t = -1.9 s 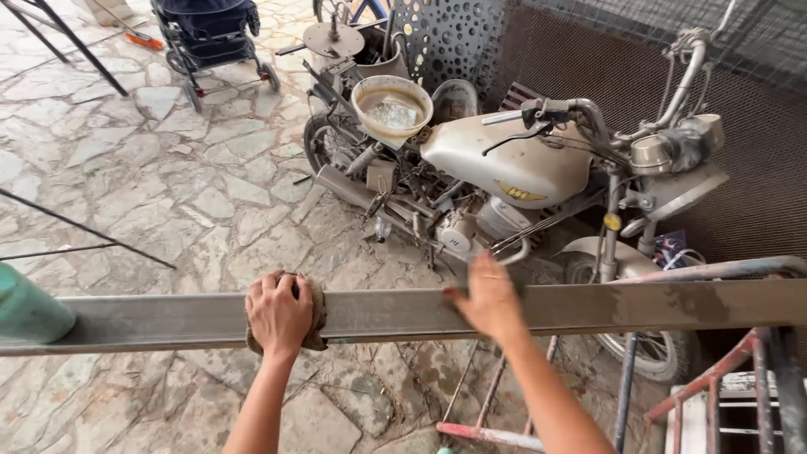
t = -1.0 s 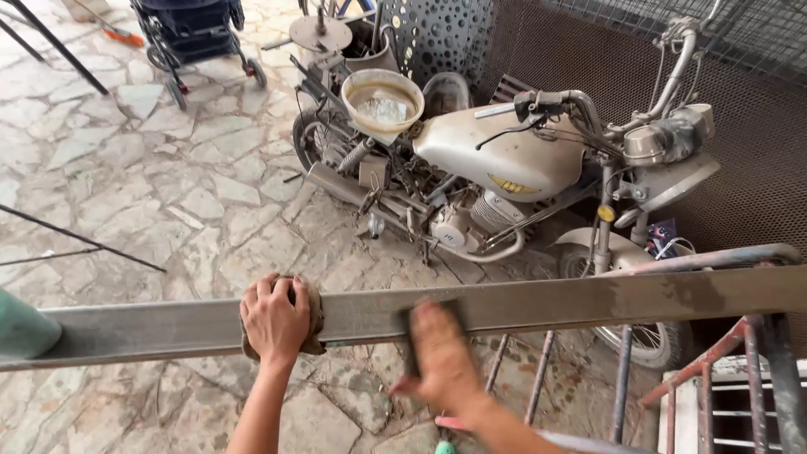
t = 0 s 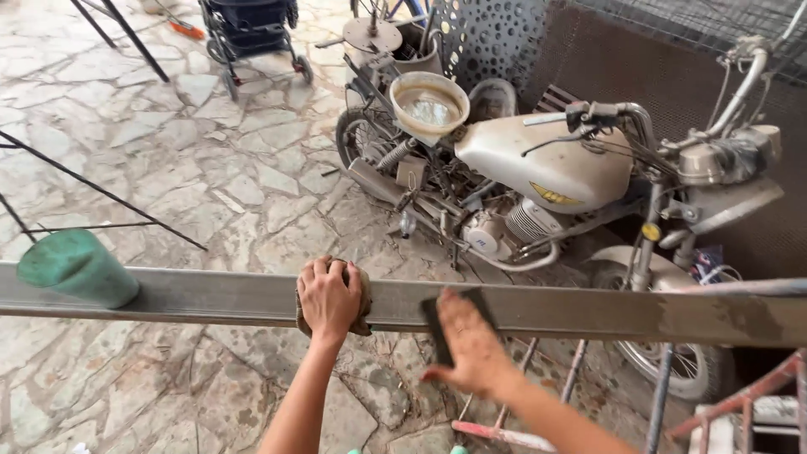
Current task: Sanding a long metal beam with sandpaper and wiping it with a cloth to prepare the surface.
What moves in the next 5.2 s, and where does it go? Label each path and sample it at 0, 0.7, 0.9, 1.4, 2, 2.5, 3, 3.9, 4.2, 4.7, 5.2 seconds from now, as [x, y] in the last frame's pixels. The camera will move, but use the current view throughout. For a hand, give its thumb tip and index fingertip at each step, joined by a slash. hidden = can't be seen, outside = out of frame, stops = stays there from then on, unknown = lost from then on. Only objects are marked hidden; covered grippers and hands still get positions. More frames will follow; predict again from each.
dark sandpaper sheet: [462, 325] [442, 306] [420, 320] [502, 296] [473, 349] [480, 295] [470, 321] [501, 349] [484, 330] [527, 343] [581, 295]
right hand: [420, 388]/[436, 303] [396, 344]/[425, 279] [373, 373]/[398, 293] [451, 328]/[488, 270] [428, 405]/[452, 323] [421, 318]/[467, 264] [421, 355]/[458, 295] [448, 379]/[484, 315] [447, 357]/[471, 299] [492, 366]/[518, 305] [520, 304]/[571, 275]

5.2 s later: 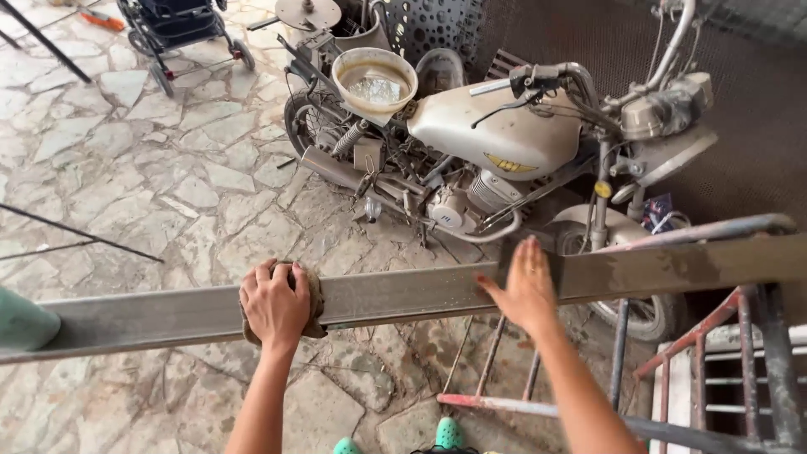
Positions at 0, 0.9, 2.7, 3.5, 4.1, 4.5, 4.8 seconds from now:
dark sandpaper sheet: [530, 264] [448, 290] [331, 256] outside outside outside outside
olive-brown cloth: [285, 303] [289, 307] [287, 304] [279, 301] [283, 307] [270, 313] [265, 317]
left hand: [294, 268]/[290, 273] [295, 269]/[290, 275] [298, 270]/[293, 278] [310, 271]/[297, 268] [317, 276]/[304, 254] [300, 275]/[293, 275] [296, 278]/[291, 279]
right hand: [471, 281]/[520, 243] [421, 322]/[444, 267] [341, 277]/[337, 234] outside outside outside outside

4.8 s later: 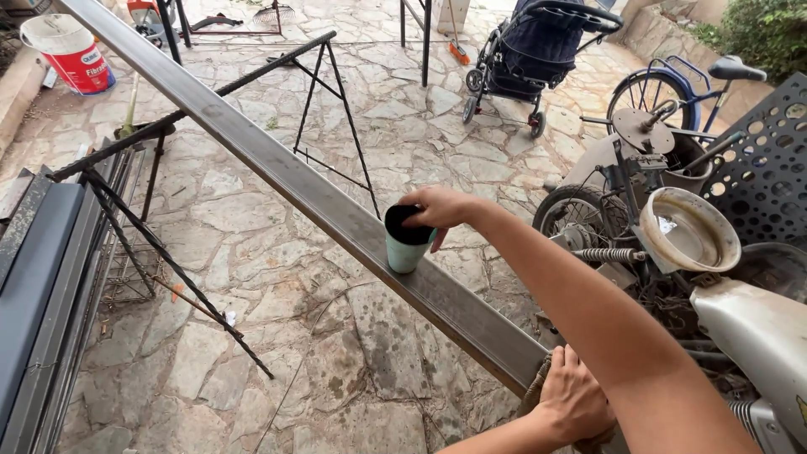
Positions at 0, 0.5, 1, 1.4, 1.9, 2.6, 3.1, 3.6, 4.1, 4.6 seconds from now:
dark sandpaper sheet: [410, 224] [417, 195] [524, 226] outside outside outside outside outside outside outside
olive-brown cloth: [550, 391] [555, 390] [574, 403] [562, 399] [567, 407] [570, 405] [575, 406] [566, 404] [556, 388] [552, 391]
left hand: [616, 390]/[599, 382] [613, 390]/[589, 371] [612, 391]/[592, 367] [605, 395]/[584, 381] [603, 395]/[583, 379] [610, 391]/[586, 379] [607, 388]/[591, 380] [600, 384]/[577, 379] [580, 366]/[557, 364] [579, 361]/[554, 358]
right hand: [406, 225]/[395, 215] [437, 177]/[427, 178] [560, 231]/[543, 222] outside outside outside outside [688, 433]/[750, 443] [595, 438]/[658, 420] outside

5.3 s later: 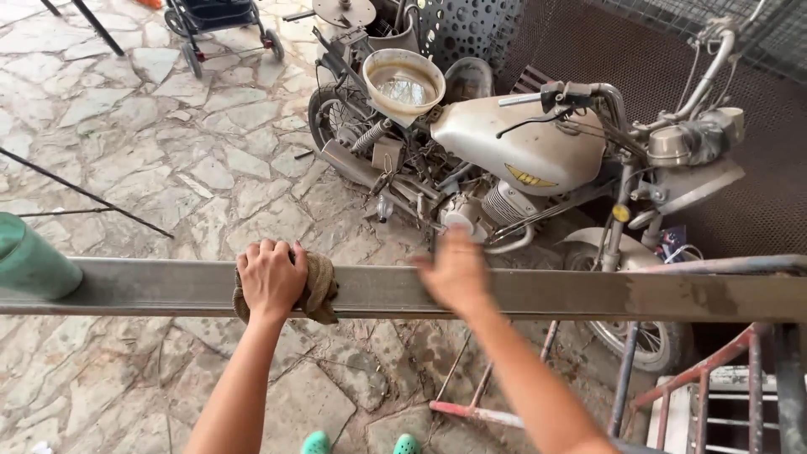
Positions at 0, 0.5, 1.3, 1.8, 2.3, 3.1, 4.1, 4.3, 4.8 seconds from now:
dark sandpaper sheet: [455, 262] [480, 304] [416, 295] [419, 267] [375, 308] [367, 317] [467, 274] [413, 312] [481, 302]
olive-brown cloth: [295, 286] [293, 287] [294, 286] [293, 287] [290, 288] [277, 290] stops
left hand: [297, 248]/[286, 258] [298, 248]/[285, 261] [301, 249]/[286, 254] [314, 252]/[289, 259] [322, 266]/[314, 249] [312, 277]/[313, 244] [313, 276]/[311, 247] stops
right hand: [406, 268]/[438, 232] [443, 293]/[472, 263] [356, 318]/[409, 264] [347, 284]/[412, 235] [313, 341]/[356, 275] [314, 372]/[343, 293] [414, 281]/[462, 240] [357, 333]/[408, 279] [468, 304]/[481, 270]

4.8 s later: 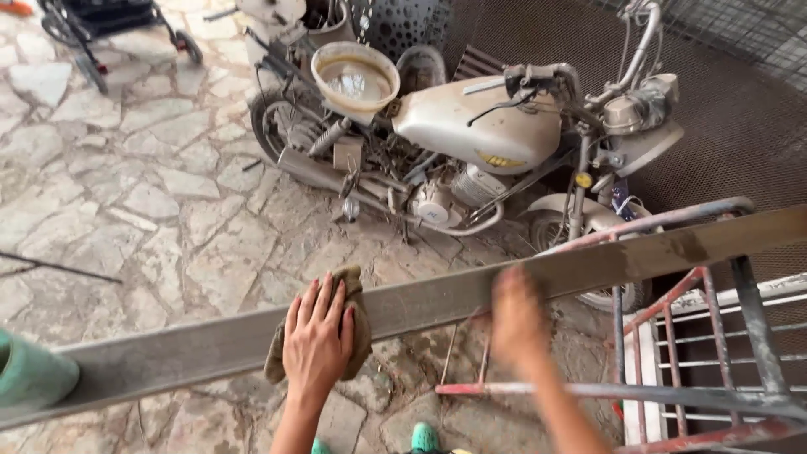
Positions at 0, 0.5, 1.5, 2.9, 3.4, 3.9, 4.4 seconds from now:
dark sandpaper sheet: [517, 298] [499, 279] [470, 292] [532, 276] [523, 275] [505, 270] [465, 286]
right hand: [506, 302]/[510, 267] [444, 291]/[486, 251] [419, 309]/[459, 256] [483, 281]/[526, 248] [464, 283]/[510, 244] [444, 283]/[495, 234] [418, 323]/[448, 255]

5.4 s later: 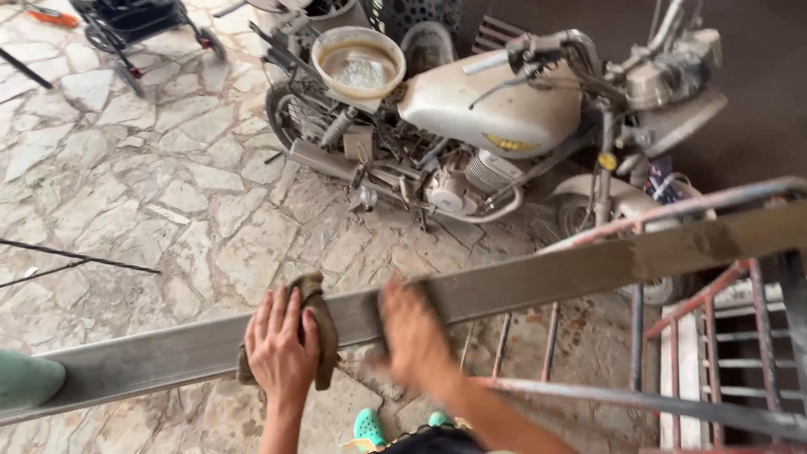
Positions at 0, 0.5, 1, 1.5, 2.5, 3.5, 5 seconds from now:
dark sandpaper sheet: [406, 320] [439, 281] [389, 294] [395, 309] [454, 286] [408, 295] [486, 291]
green plastic cup: [25, 381] [25, 381] [25, 381] [25, 381] [166, 339] [143, 348] [143, 348]
left hand: [309, 313]/[294, 290] [312, 312]/[295, 287] [311, 315]/[293, 286] [86, 392]/outside [201, 351]/[134, 350] [320, 324]/[299, 288] [328, 316]/[309, 287]
right hand: [352, 364]/[385, 287] [396, 306]/[420, 250] [365, 336]/[369, 273] [362, 352]/[378, 283] [408, 313]/[441, 260] [369, 346]/[388, 264] [426, 325]/[467, 261]

